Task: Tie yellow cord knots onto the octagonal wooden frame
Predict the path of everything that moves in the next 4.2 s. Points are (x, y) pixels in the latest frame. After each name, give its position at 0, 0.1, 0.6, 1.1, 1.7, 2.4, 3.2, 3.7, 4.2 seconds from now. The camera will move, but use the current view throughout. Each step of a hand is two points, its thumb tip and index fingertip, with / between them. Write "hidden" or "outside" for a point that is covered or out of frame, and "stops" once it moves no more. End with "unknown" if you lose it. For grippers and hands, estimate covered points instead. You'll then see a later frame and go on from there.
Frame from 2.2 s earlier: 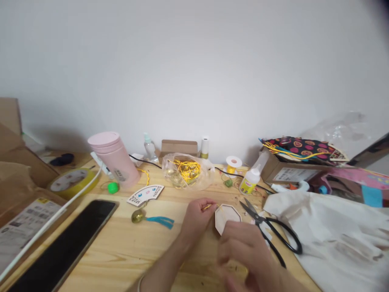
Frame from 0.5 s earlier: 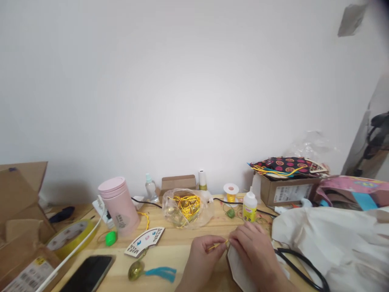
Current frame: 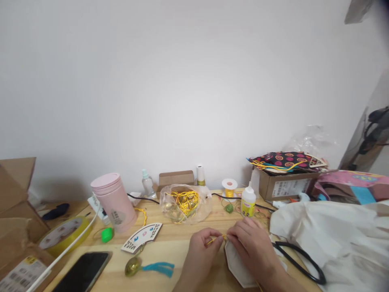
octagonal wooden frame: (243, 263) (243, 264) (244, 265) (247, 265) (248, 271) (247, 267) stops
left hand: (223, 236)/(225, 237) (223, 236)/(226, 238) (224, 238)/(228, 239) (226, 238)/(230, 239) (224, 244)/(230, 247) (226, 239)/(228, 249) (226, 240)/(219, 225) (223, 240)/(219, 230) (219, 243)/(218, 233)
right hand: (229, 231)/(229, 239) (229, 231)/(229, 240) (232, 231)/(230, 239) (234, 227)/(233, 236) (224, 247)/(217, 234) (234, 243)/(231, 246) (231, 242)/(231, 255) (259, 243)/(264, 252) (235, 247)/(235, 239)

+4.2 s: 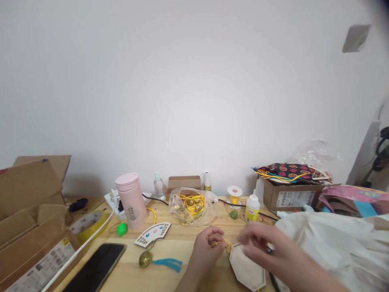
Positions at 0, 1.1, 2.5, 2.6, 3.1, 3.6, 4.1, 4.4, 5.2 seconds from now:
octagonal wooden frame: (247, 267) (249, 266) (250, 262) (250, 262) (248, 259) (249, 261) (250, 260) (251, 260) (251, 264)
left hand: (225, 244)/(224, 235) (226, 247)/(228, 246) (231, 241)/(234, 240) (230, 241)/(233, 241) (227, 240)/(229, 242) (230, 241)/(233, 243) (230, 240)/(232, 244) (231, 239)/(233, 244) (234, 246)/(236, 248)
right hand: (240, 246)/(241, 239) (242, 231)/(240, 238) (238, 234)/(236, 241) (239, 234)/(237, 241) (236, 237)/(234, 242) (237, 236)/(235, 243) stops

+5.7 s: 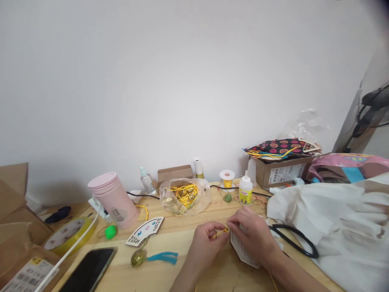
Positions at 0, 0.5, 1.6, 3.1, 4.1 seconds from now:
left hand: (228, 232)/(229, 231) (226, 233)/(231, 238) (224, 229)/(229, 233) (227, 230)/(232, 238) (221, 231)/(224, 223)
right hand: (231, 221)/(229, 228) (229, 223)/(229, 231) (232, 221)/(232, 228) (233, 235)/(227, 236) (235, 240)/(231, 240)

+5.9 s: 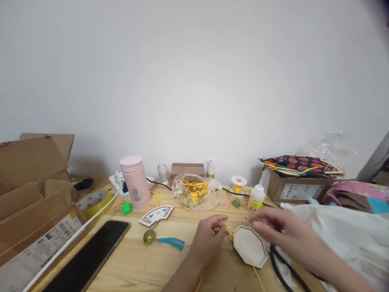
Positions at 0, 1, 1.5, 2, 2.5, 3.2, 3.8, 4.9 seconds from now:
left hand: (224, 227)/(229, 217) (224, 230)/(228, 235) (227, 228)/(228, 231) (230, 229)/(231, 232) (234, 231)/(234, 229) (235, 229)/(234, 229) (232, 227)/(235, 228) (232, 236)/(230, 253)
right hand: (250, 228)/(249, 229) (251, 223)/(250, 230) (256, 218)/(254, 224) (246, 233)/(235, 215) (236, 225)/(235, 230) (242, 224)/(237, 229) stops

